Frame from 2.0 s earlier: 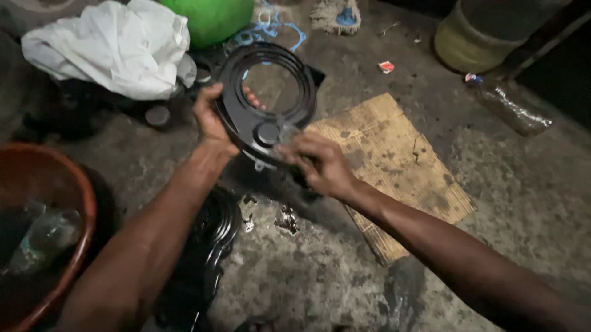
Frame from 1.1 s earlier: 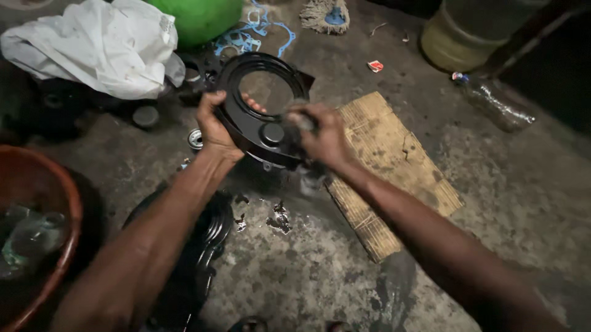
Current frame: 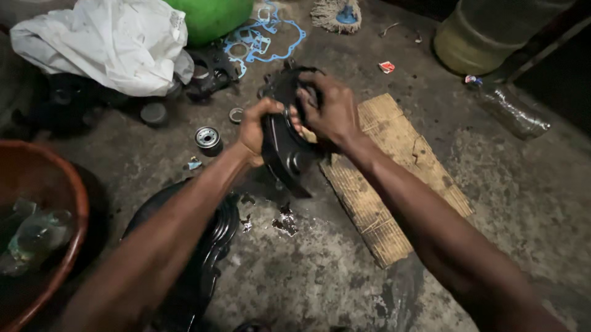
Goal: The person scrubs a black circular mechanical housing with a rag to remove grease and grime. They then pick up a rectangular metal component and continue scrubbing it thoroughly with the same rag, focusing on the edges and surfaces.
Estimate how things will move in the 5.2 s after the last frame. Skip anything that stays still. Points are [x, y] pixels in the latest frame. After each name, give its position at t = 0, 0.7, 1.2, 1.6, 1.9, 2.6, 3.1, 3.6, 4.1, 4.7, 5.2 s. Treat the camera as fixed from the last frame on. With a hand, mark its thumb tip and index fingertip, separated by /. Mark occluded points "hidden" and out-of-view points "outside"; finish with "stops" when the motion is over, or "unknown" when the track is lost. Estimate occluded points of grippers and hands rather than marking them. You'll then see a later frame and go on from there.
black circular engine housing: [288, 131] [294, 134] [294, 138] [288, 136] [280, 136] [286, 138] [285, 133] [280, 130] [275, 129] [279, 140] [292, 131]
dirty grey rag: [314, 106] [323, 132] [326, 126] [325, 138] [299, 141] [297, 135] [301, 111] [289, 130] [316, 115] [324, 106] [288, 117]
left hand: [278, 107]/[291, 113] [285, 118]/[295, 120] [292, 118]/[300, 122] [274, 113]/[288, 119] [261, 123]/[277, 120] [266, 122]/[283, 115] [275, 121]/[284, 121] [253, 113]/[275, 106] [238, 112]/[261, 97] [238, 109]/[266, 106] [265, 102]/[287, 104]
right hand: [308, 88]/[312, 77] [329, 96]/[339, 100] [329, 83]/[334, 83] [322, 101]/[324, 104] [289, 129]/[286, 123] [285, 125]/[283, 123] [284, 106]/[287, 106] [302, 162]/[279, 139] [343, 140]/[317, 135] [331, 124]/[312, 105] [283, 123]/[288, 117]

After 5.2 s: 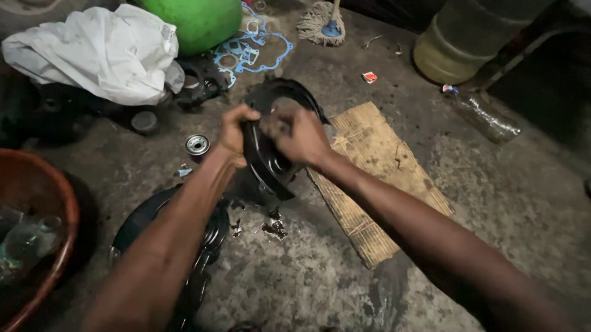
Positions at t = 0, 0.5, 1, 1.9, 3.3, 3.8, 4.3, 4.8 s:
black circular engine housing: [279, 138] [290, 136] [283, 130] [279, 144] [282, 131] [277, 127] [283, 141] [257, 131]
dirty grey rag: [275, 125] [337, 134] [331, 125] [293, 146] [272, 133] [270, 132] [284, 126] [272, 166]
left hand: [252, 111]/[274, 113] [269, 125]/[281, 118] [266, 116]/[283, 113] [246, 113]/[275, 119] [260, 90]/[286, 106] [255, 93]/[277, 110] [258, 100]/[280, 116] [231, 96]/[258, 110]
right hand: [270, 131]/[275, 126] [287, 111]/[293, 105] [282, 114]/[280, 109] [299, 151]/[288, 137] [270, 126]/[275, 109] [271, 125]/[274, 117] [277, 121]/[274, 109] [271, 168]/[277, 156]

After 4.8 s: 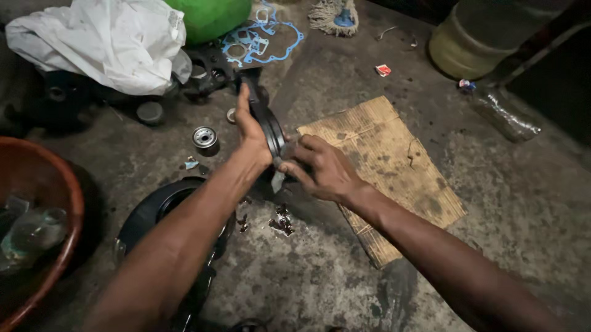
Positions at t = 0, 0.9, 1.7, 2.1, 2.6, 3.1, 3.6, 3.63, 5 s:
black circular engine housing: [268, 125] [269, 138] [264, 135] [260, 129] [272, 138] [294, 174] [289, 180] [289, 181] [295, 170]
dirty grey rag: [284, 164] [295, 165] [309, 151] [319, 143] [335, 128] [308, 144] [296, 152] [298, 149] [301, 163]
left hand: [242, 88]/[269, 104] [233, 106]/[253, 113] [222, 113]/[248, 112] [215, 106]/[241, 107] [221, 113]/[253, 112] [279, 118]/[296, 139] [274, 124]/[286, 135] [274, 122]/[287, 136] [277, 123]/[293, 130]
right hand: [283, 166]/[289, 153] [279, 163]/[287, 155] [300, 159]/[300, 145] [310, 143]/[315, 133] [333, 126]/[339, 110] [296, 139]/[302, 130] [285, 145]/[287, 135] [287, 140]/[290, 131] [311, 171]/[305, 158]

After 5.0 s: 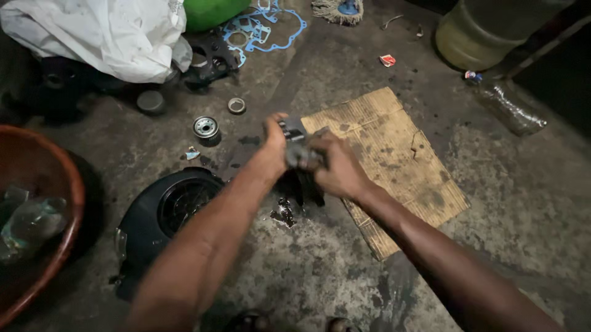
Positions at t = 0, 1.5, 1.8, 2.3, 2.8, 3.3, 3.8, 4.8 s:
black circular engine housing: [295, 162] [283, 152] [297, 158] [290, 164] [282, 158] [289, 159] [294, 145] [304, 153]
dirty grey rag: [303, 155] [306, 142] [315, 126] [297, 134] [288, 127] [303, 135] [311, 123] [314, 100]
left hand: [278, 114]/[294, 122] [291, 111]/[302, 121] [280, 111]/[296, 121] [277, 114]/[290, 126] [267, 103]/[283, 114] [286, 99]/[300, 115] [274, 91]/[291, 103] [285, 81]/[317, 103]
right hand: [313, 164]/[307, 151] [315, 153]/[297, 131] [318, 155]/[307, 135] [309, 151]/[296, 131] [298, 151]/[289, 132] [299, 127]/[308, 119] [304, 117]/[315, 117] [302, 100]/[309, 91]

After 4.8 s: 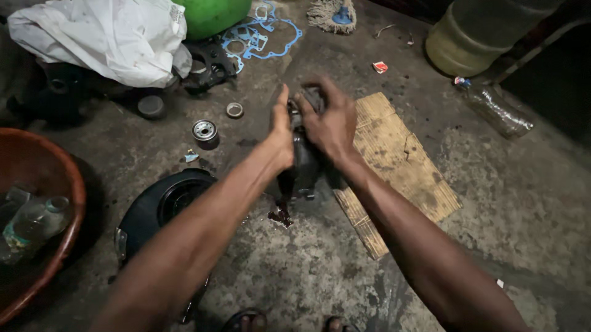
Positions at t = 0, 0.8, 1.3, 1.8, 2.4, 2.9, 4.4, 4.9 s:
black circular engine housing: [303, 153] [280, 153] [279, 136] [271, 130] [267, 130] [267, 136] [288, 140] [277, 141]
dirty grey rag: [310, 101] [291, 140] [289, 152] [292, 162] [289, 151] [326, 142] [308, 149] [322, 123]
left hand: [283, 85]/[314, 105] [272, 82]/[294, 100] [260, 78]/[288, 100] [250, 80]/[282, 98] [237, 86]/[275, 99] [218, 87]/[262, 99] [275, 96]/[306, 102] [294, 111]/[303, 118]
right hand: [299, 102]/[306, 93] [293, 126]/[290, 118] [295, 140]/[290, 139] [285, 149]/[293, 147] [283, 137]/[298, 137] [322, 136]/[318, 115] [300, 124]/[312, 108] [317, 119]/[331, 113]

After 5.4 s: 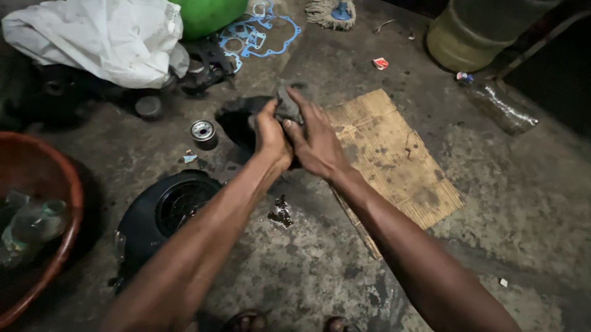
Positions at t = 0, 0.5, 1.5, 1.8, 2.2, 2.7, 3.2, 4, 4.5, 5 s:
black circular engine housing: [253, 127] [264, 126] [263, 129] [274, 131] [318, 82] [316, 80] [313, 84] [293, 138] [297, 120] [306, 139]
dirty grey rag: [288, 107] [314, 100] [324, 160] [310, 152] [279, 154] [305, 132] [306, 141] [331, 130] [284, 130] [282, 146]
left hand: [275, 99]/[290, 101] [270, 74]/[296, 82] [214, 69]/[239, 78] [252, 48]/[284, 74] [225, 118]/[251, 126] [295, 118]/[323, 118] [285, 130]/[324, 133] [252, 100]/[283, 110] [245, 95]/[281, 100] [259, 106]/[290, 115]
right hand: [288, 127]/[294, 95] [315, 68]/[328, 71] [325, 143]/[323, 149] [286, 146]/[307, 127] [344, 110]/[334, 110] [342, 108]/[326, 109] [344, 104]/[334, 111] [335, 109]/[336, 90] [280, 153]/[280, 137] [283, 155]/[280, 149]

